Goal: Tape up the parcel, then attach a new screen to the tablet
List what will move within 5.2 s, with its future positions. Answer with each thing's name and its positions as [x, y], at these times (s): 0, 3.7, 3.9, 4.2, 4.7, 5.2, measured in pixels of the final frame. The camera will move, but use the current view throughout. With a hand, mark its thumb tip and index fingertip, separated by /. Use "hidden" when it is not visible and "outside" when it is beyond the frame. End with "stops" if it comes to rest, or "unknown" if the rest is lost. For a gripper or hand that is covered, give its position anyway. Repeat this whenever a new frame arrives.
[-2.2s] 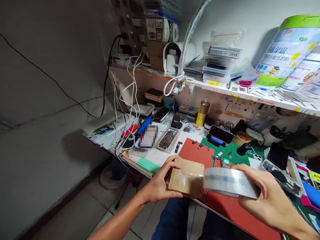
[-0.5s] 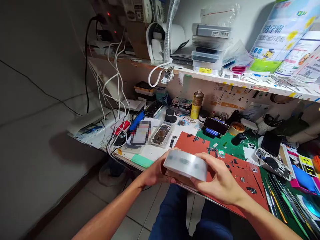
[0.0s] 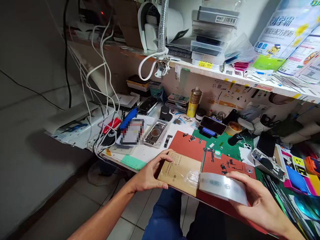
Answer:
brown cardboard box: [180, 173] [173, 171] stops
roll of clear packing tape: [223, 189] hidden [198, 222] [196, 237] outside outside
small razor blade: hidden hidden [311, 55] [175, 209] [181, 200] [186, 203]
right hand: [234, 198]/[226, 176] [303, 57]/[306, 64] [293, 70]/[290, 67] [194, 217]/[187, 212] [203, 210]/[198, 211] [202, 219]/[197, 222]

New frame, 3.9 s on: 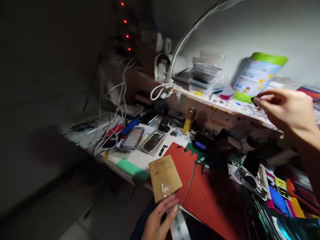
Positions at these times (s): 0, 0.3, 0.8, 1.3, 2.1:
roll of clear packing tape: [179, 225] [175, 239] outside outside outside
small razor blade: [256, 101] [169, 202] [175, 204] [171, 203] hidden
left hand: [175, 206]/[175, 198] [172, 209]/[173, 215] [173, 239]/outside [167, 232]/[162, 235] outside
right hand: [248, 108]/[248, 106] [175, 211]/[170, 209] [185, 215]/[181, 217] [182, 219]/[177, 223] outside

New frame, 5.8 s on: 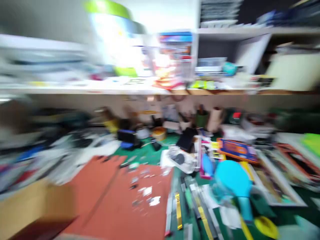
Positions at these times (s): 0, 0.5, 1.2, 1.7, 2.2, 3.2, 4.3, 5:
brown cardboard box: [35, 212] [23, 230] outside outside outside outside outside outside

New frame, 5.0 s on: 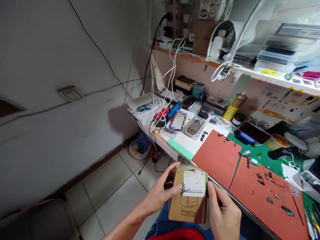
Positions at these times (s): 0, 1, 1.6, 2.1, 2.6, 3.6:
brown cardboard box: [189, 195] [153, 177] [151, 178] [179, 172] [217, 196] [226, 213]
left hand: [181, 185]/[179, 164] [139, 169]/[159, 171] [138, 164]/[161, 164] [164, 170]/[173, 155] [202, 208]/[202, 166] [210, 209]/[212, 186]
right hand: [209, 186]/[207, 183] [167, 122]/[183, 115] [164, 160]/[169, 151] unknown

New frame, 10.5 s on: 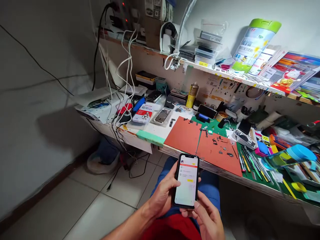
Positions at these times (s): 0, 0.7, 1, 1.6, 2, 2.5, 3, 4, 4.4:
black smartphone with lit screen: [186, 181] [184, 156] [189, 154] [197, 156] [197, 157] [197, 158] [197, 158] [196, 155] [197, 155]
left hand: [182, 181]/[185, 159] [177, 149]/[182, 144] [182, 148]/[186, 143] [191, 149]/[196, 145] [191, 150]/[196, 146] [190, 150]/[195, 147] [191, 149]/[195, 146] [190, 148]/[198, 149] [191, 148]/[196, 145]
right hand: [196, 200]/[191, 190] [193, 163]/[190, 155] [198, 160]/[196, 153] [207, 162]/[204, 155] [206, 162]/[203, 154] [212, 165]/[207, 164] [211, 164]/[205, 160] [212, 162]/[206, 157] [208, 159]/[206, 151]

